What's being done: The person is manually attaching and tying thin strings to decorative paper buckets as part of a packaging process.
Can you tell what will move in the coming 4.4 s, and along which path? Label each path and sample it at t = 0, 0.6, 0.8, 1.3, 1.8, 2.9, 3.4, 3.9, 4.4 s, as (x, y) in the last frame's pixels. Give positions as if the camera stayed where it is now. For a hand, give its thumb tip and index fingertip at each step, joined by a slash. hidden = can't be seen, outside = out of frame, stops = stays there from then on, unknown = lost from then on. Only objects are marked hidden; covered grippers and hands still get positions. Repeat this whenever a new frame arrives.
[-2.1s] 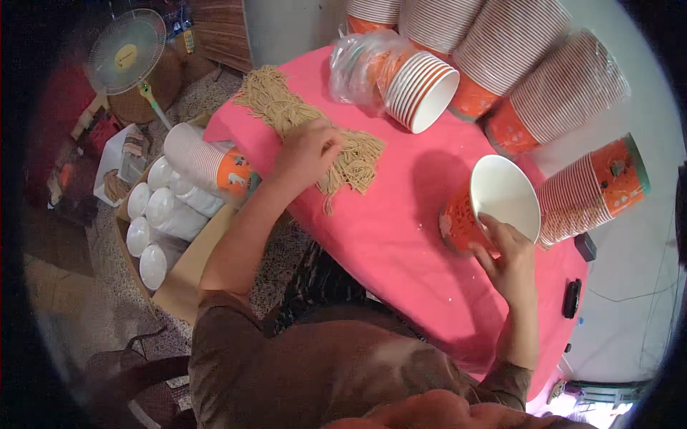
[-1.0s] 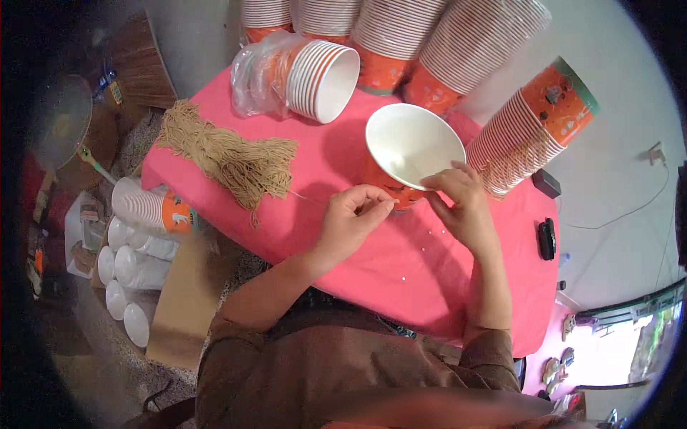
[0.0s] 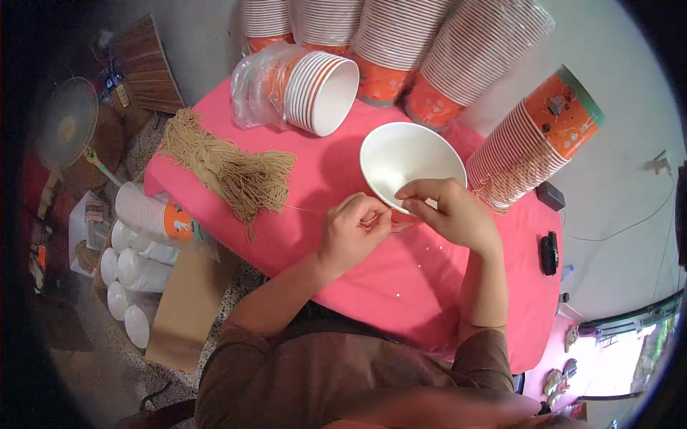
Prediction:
thin tan string: (311, 211) (383, 207) (428, 193) (391, 204) (374, 203) (385, 180) (386, 176) (393, 179) (382, 181)
left hand: (386, 214)/(379, 211) (366, 218)/(363, 207) (340, 232)/(348, 218) (351, 250)/(366, 243) (356, 234)/(356, 231) (377, 193)/(385, 184) (369, 171)/(379, 174) (373, 179)/(379, 173) (375, 187)/(382, 182)
right hand: (411, 204)/(407, 194) (453, 183)/(452, 173) (535, 163)/(537, 161) (424, 201)/(420, 189) (389, 199)/(407, 200) (382, 185)/(389, 183) (406, 180)/(405, 167) (416, 179)/(417, 173) (390, 186)/(390, 174)

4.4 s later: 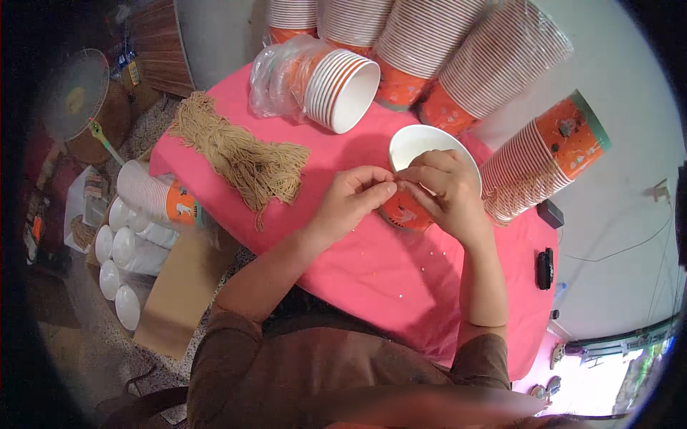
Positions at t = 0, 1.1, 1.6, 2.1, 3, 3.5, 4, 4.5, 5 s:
thin tan string: (398, 183) (398, 185) (399, 184) (409, 178) (409, 179) (413, 178) (405, 196) (398, 216) (395, 222)
left hand: (390, 188)/(396, 184) (384, 179)/(390, 181) (387, 183)/(394, 180) (392, 183)/(397, 181) (394, 182)/(401, 183) (394, 182)/(397, 179) (381, 187)/(383, 180) (391, 231)/(400, 230) (389, 238)/(391, 239)
right hand: (406, 188)/(407, 177) (405, 188)/(406, 174) (408, 189)/(407, 183) (420, 177)/(417, 175) (421, 175)/(418, 174) (424, 177)/(425, 173) (423, 207)/(422, 199) (405, 245)/(405, 235) (403, 248)/(404, 242)

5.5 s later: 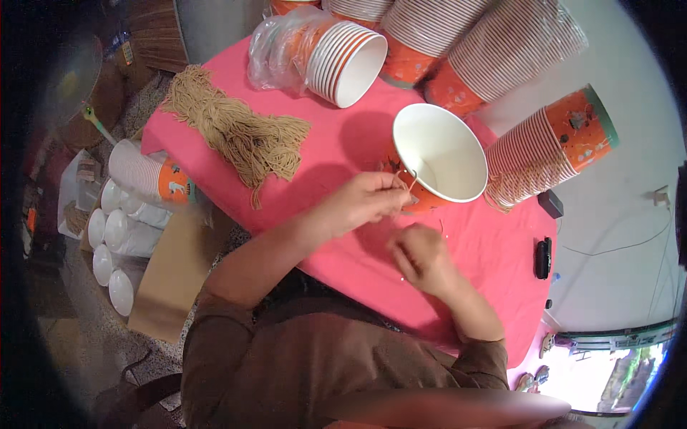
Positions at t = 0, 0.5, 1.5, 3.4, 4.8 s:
orange paper bucket with white interior: (434, 160) (434, 160) (441, 159) (432, 143) (429, 142)
thin tan string: (409, 188) (387, 211) (386, 211) (406, 137) (416, 121)
left hand: (407, 195)/(407, 203) (392, 183)/(394, 188) (399, 162)/(403, 166) (414, 190)/(412, 192) (404, 169)/(413, 161)
right hand: (394, 246)/(395, 242) (383, 252)/(392, 250) (381, 261)/(383, 256) (483, 156)/(497, 130) (446, 163)/(446, 161)

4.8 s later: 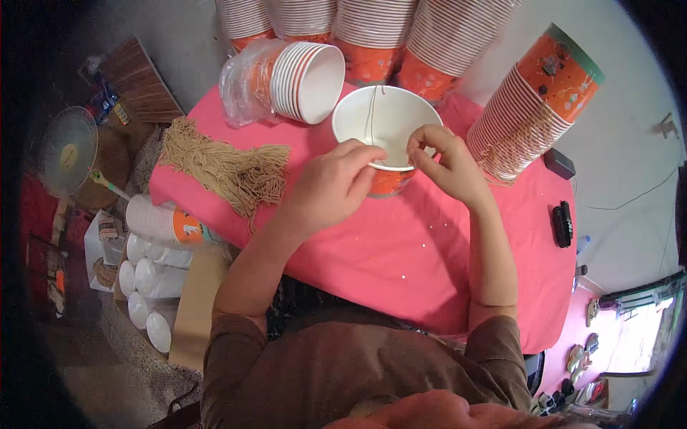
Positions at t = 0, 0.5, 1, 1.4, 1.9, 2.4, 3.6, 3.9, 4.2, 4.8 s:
orange paper bucket with white interior: (386, 137) (384, 138) (386, 138) (386, 137) (414, 137) (421, 141) (410, 150) (406, 152) (399, 156) (399, 156)
thin tan string: (371, 120) (371, 122) (372, 123) (373, 122) (407, 136) (415, 130) (405, 139) (376, 167) (389, 158) (387, 153)
left hand: (371, 170)/(379, 160) (386, 178)/(388, 170) (387, 176)/(390, 169) (389, 182)/(386, 171) (367, 202)/(379, 187) (369, 207)/(384, 192) (358, 153)/(362, 153) (325, 126)/(331, 124) (363, 147)/(368, 143) (373, 158)/(383, 161)
right hand: (416, 152)/(416, 151) (409, 153)/(408, 150) (409, 152)/(409, 151) (411, 155)/(410, 152) (410, 189)/(410, 183) (403, 195)/(408, 188) (399, 179)/(404, 178) (396, 183)/(407, 183) (398, 164)/(402, 162) (403, 148)/(397, 136)

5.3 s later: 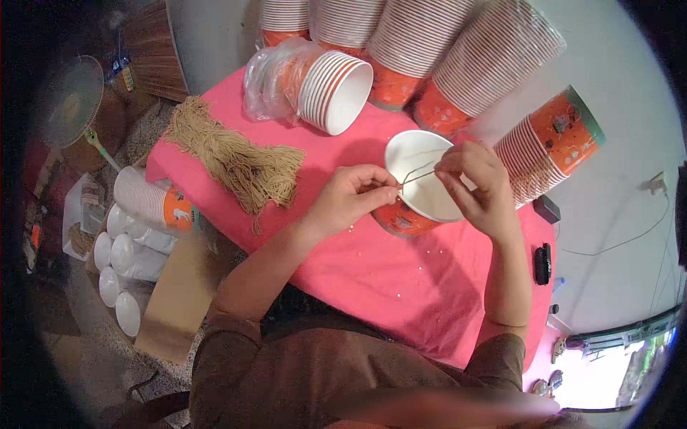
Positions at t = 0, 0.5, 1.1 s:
thin tan string: (419, 175) (402, 189) (399, 191)
right hand: (443, 175)/(447, 170) (412, 187)/(412, 181) (400, 188)/(400, 196)

